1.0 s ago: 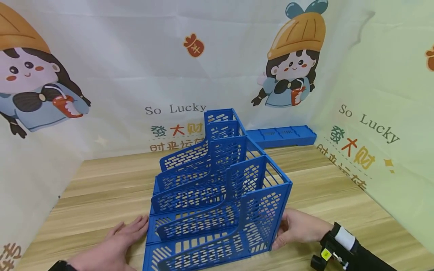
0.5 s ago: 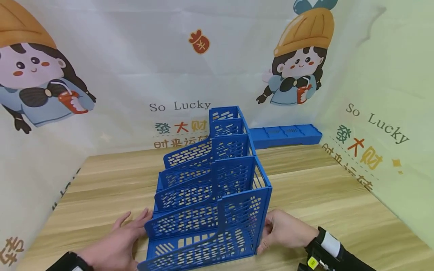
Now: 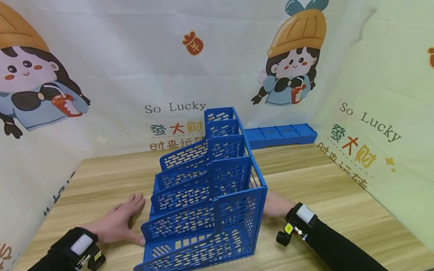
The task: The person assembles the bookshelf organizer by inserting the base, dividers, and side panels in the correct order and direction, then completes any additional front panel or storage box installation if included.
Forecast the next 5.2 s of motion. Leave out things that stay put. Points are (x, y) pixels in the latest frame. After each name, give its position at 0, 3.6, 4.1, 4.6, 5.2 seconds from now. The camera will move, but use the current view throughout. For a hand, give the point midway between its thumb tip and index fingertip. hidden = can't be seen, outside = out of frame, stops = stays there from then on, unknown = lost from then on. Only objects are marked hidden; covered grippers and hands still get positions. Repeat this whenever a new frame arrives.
blue slotted file rack: (205, 200) (220, 200) (220, 200) (217, 198) (216, 197)
left hand: (147, 215) (159, 221) (161, 224) (155, 242) unknown

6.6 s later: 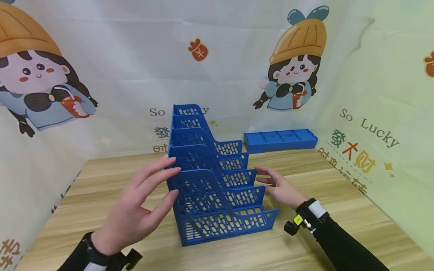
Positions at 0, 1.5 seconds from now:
blue slotted file rack: (212, 184) (197, 188)
left hand: (174, 177) (137, 124)
right hand: (251, 175) (246, 113)

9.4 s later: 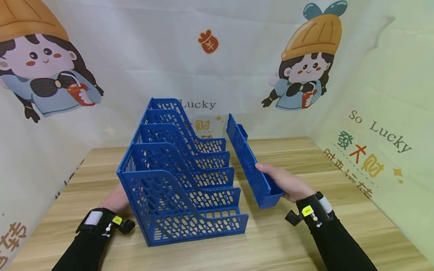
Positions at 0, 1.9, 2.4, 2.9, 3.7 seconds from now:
blue front storage tray: (253, 164) (248, 172) stops
right hand: (248, 167) (241, 174) (240, 173) stops

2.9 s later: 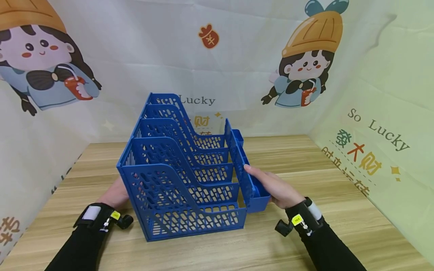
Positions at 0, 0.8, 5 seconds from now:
blue front storage tray: (245, 169) (245, 168) (246, 187)
right hand: (238, 169) (237, 168) (226, 167)

